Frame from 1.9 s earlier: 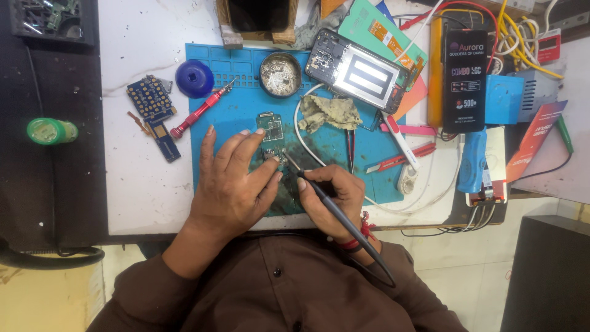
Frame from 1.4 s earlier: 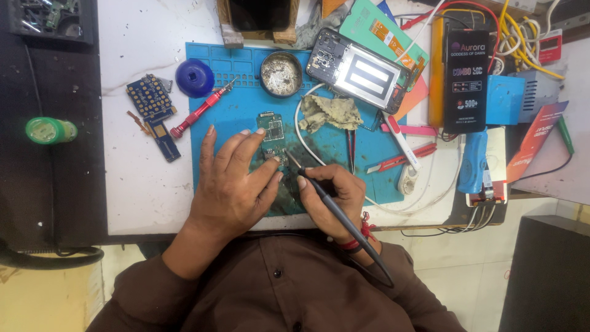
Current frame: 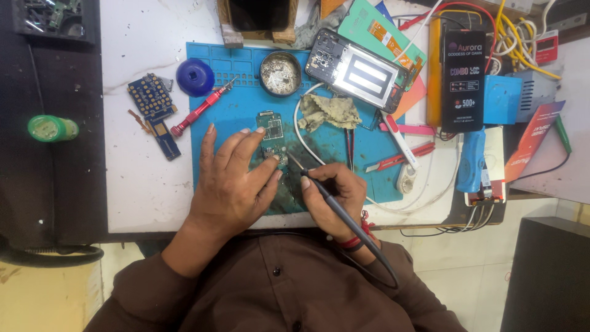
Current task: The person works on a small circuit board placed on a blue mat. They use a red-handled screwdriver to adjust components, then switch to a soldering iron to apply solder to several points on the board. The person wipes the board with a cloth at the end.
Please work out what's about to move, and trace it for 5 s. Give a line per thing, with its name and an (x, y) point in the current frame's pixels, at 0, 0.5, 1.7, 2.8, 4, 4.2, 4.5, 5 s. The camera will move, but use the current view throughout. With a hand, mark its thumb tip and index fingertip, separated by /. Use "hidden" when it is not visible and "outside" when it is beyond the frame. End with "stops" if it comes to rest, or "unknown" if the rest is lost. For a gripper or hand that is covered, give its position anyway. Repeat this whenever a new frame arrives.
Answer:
dark grey soldering iron: (334, 205) (339, 201) (322, 214) (321, 215) (320, 214) stops
left hand: (278, 174)/(273, 159) (292, 176)/(268, 140) (272, 183)/(266, 168) stops
right hand: (306, 178)/(312, 174) (314, 172)/(323, 164) (293, 191)/(302, 183) (292, 191)/(300, 182) (292, 191)/(299, 181) (291, 190)/(298, 182) (295, 182)/(302, 175) (293, 184)/(300, 177)

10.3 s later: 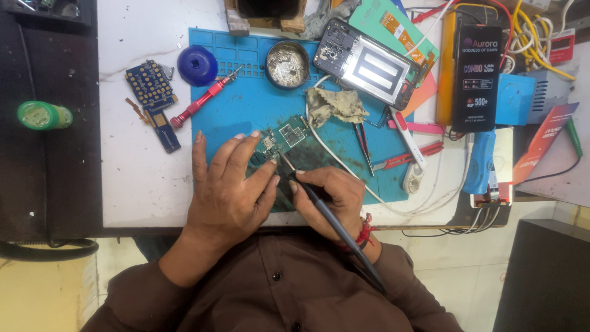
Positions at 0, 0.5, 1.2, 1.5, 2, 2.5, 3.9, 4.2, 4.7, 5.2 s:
small green circuit board: (277, 141) (277, 141) (278, 141) (278, 138) (283, 145) (282, 155) stops
dark grey soldering iron: (324, 210) (326, 211) (325, 210) (328, 207) (345, 200) (340, 207) (326, 205) stops
left hand: (277, 179)/(270, 162) (277, 179)/(270, 162) (277, 179)/(271, 161) (278, 178)/(271, 159) (268, 161)/(268, 134) (273, 163)/(254, 133) (283, 188)/(258, 140) stops
right hand: (295, 185)/(301, 176) (296, 185)/(300, 175) (295, 185)/(301, 174) (298, 181)/(306, 172) (320, 170)/(332, 159) (314, 175)/(324, 161) (298, 185)/(302, 176) stops

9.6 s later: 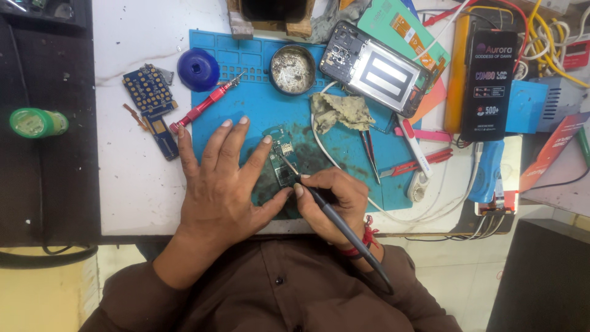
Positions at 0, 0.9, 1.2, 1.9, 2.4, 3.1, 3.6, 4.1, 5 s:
dark grey soldering iron: (328, 210) (329, 209) (329, 210) (332, 208) (330, 209) (329, 210) (329, 209) (331, 208) (344, 208)
right hand: (301, 188)/(305, 179) (302, 188)/(307, 180) (301, 188)/(305, 179) (302, 186)/(307, 178) (301, 187)/(306, 179) (302, 188)/(306, 179) (301, 187)/(305, 177) (303, 187)/(306, 177) (319, 180)/(328, 173)

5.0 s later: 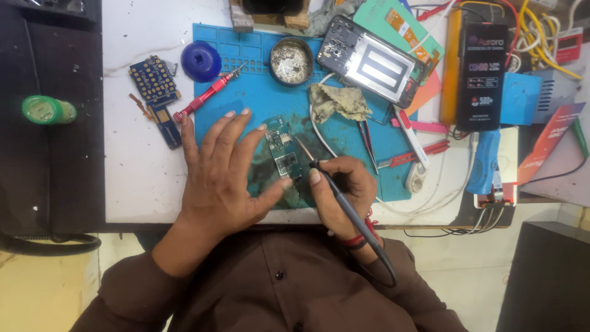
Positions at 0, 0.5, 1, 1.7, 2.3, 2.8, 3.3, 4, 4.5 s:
small green circuit board: (282, 149) (276, 160) (276, 147) stops
dark grey soldering iron: (341, 199) (351, 193) (326, 210) (319, 209) stops
left hand: (281, 180)/(260, 132) (266, 169)/(269, 130) (265, 163)/(258, 131) stops
right hand: (316, 172)/(324, 165) (330, 166)/(339, 160) (297, 183)/(303, 177) (289, 183)/(295, 177) stops

